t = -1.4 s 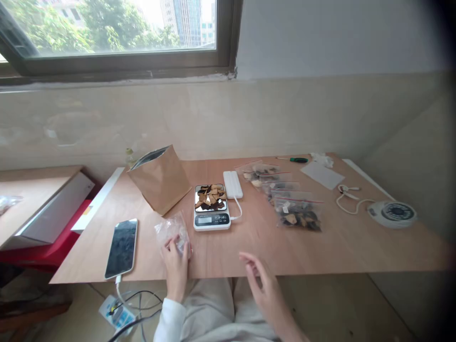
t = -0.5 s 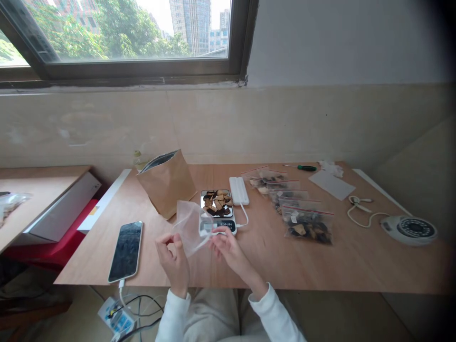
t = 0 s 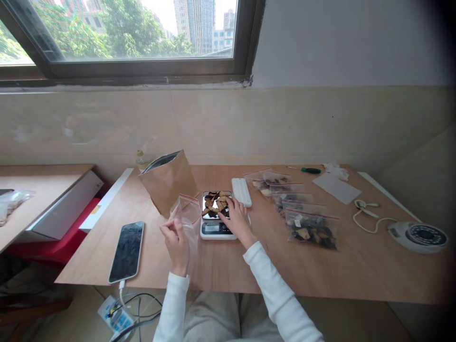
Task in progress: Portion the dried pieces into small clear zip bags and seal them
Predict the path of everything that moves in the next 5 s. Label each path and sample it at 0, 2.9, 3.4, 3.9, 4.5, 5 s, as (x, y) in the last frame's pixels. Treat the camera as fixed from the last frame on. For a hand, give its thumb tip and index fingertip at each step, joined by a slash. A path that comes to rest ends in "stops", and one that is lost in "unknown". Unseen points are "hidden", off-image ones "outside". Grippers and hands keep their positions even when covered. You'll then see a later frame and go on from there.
small clear zip bag: (186, 222) (193, 226) (177, 230) (173, 229) (179, 230) (185, 231)
left hand: (178, 221)/(176, 225) (186, 228)/(185, 230) (166, 236)/(165, 231) (162, 235)/(161, 233) (169, 235)/(169, 238) (174, 236)/(175, 237)
right hand: (220, 211)/(225, 198) (214, 205)/(210, 203) (197, 206)/(189, 205) (186, 212)/(181, 208) (225, 218)/(232, 211) (232, 222)/(227, 220)

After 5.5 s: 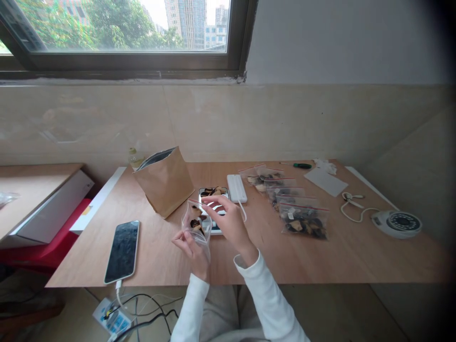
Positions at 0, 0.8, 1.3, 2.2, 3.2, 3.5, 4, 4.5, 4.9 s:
small clear zip bag: (197, 226) (194, 224) (190, 223) stops
bunch of brown dried pieces: (213, 193) (209, 195) (210, 194) (208, 197) (205, 198) (205, 200) (193, 212) (191, 217) (191, 219)
left hand: (185, 233)/(185, 233) (182, 229)/(182, 227) (178, 229)/(177, 230) (177, 230)/(177, 231) (177, 229)/(177, 227) (178, 228)/(178, 224) (179, 225)/(177, 226) (174, 228)/(173, 226) (175, 229)/(173, 228)
right hand: (207, 205)/(203, 200) (210, 204)/(207, 201) (219, 197)/(215, 189) (217, 195)/(212, 193) (203, 200)/(201, 194) (206, 198)/(202, 197) (191, 206)/(188, 201) (213, 194)/(213, 186) (223, 198)/(215, 193)

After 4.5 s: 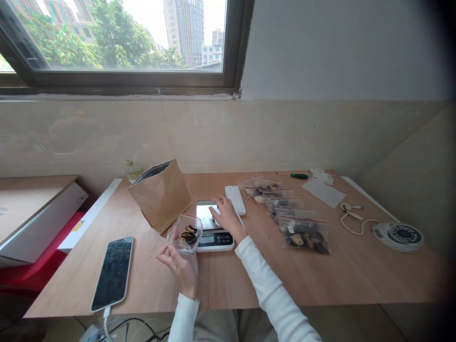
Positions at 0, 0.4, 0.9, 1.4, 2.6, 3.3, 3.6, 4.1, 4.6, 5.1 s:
small clear zip bag: (187, 237) (186, 238) (189, 238) (201, 240) (227, 260) (229, 256) (229, 256) (233, 266) (236, 265) (232, 264)
bunch of brown dried pieces: (189, 234) (188, 236) (192, 236) (203, 238) (225, 267) (227, 258) (226, 259) (229, 273) (232, 272) (228, 270)
left hand: (171, 246)/(169, 243) (171, 247)/(169, 245) (175, 247)/(176, 240) (188, 255)/(189, 240) (207, 253)/(210, 250) (211, 252)/(212, 247) (208, 251)/(212, 253) (209, 253)/(210, 251) (214, 255)/(215, 251) (208, 252)/(209, 245)
right hand: (212, 207)/(212, 199) (221, 211)/(213, 206) (199, 218)/(190, 210) (200, 262)/(212, 229) (246, 244)/(235, 242) (252, 247)/(245, 243) (258, 248)/(245, 241) (260, 247)/(248, 252) (264, 241)/(251, 245) (259, 247)/(251, 245)

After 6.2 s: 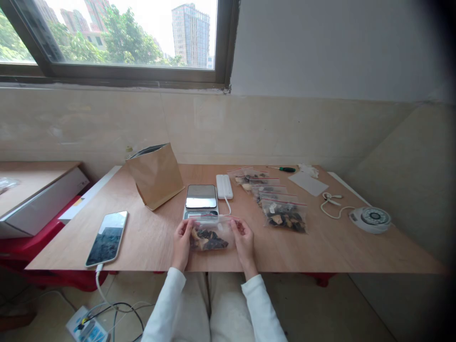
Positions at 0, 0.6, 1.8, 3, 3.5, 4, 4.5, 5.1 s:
left hand: (192, 223)/(197, 223) (196, 224)/(196, 224) (200, 227)/(201, 226) (202, 227)/(203, 227) (207, 229)/(207, 230) (204, 233)/(206, 235) stops
right hand: (232, 223)/(230, 221) (235, 223)/(232, 222) (231, 224)/(230, 224) (228, 227)/(227, 227) (211, 230)/(209, 230) (210, 233)/(213, 236) (215, 232)/(215, 232) (221, 233)/(220, 238)

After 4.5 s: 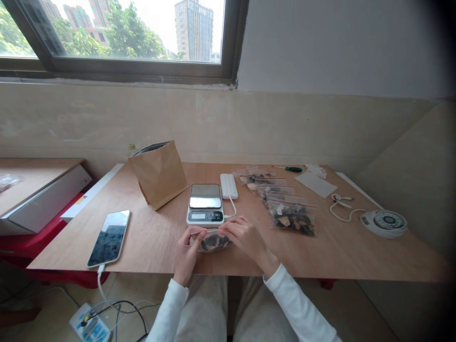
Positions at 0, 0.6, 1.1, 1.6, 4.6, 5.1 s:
small clear zip bag: (215, 240) (216, 242) (221, 248) (293, 232) (291, 225) (291, 225)
bunch of brown dried pieces: (214, 242) (215, 245) (220, 251) (290, 235) (285, 231) (285, 231)
left hand: (206, 233)/(207, 235) (206, 234)/(208, 237) (194, 232)/(204, 231) (126, 226)/(90, 228) unknown
right hand: (220, 233)/(221, 233) (227, 234)/(225, 240) (249, 232)/(243, 238) (310, 219)/(309, 212) (294, 220)/(291, 213) (294, 220)/(291, 213)

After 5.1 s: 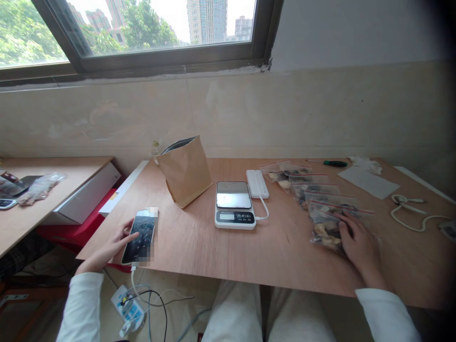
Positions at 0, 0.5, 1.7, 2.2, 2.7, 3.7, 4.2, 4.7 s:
small clear zip bag: (338, 229) (338, 229) hidden (248, 242) (229, 248) (240, 254) (240, 253) (233, 241)
bunch of brown dried pieces: (328, 235) (328, 235) hidden (245, 242) (220, 245) (223, 235) (223, 231) (221, 239)
left hand: (139, 231)/(136, 218) (151, 231)/(131, 222) (189, 238)/(188, 226) (255, 261)/(265, 263) (221, 248)/(232, 241) (233, 247)/(234, 263) (231, 247)/(240, 258) (230, 243)/(240, 251)

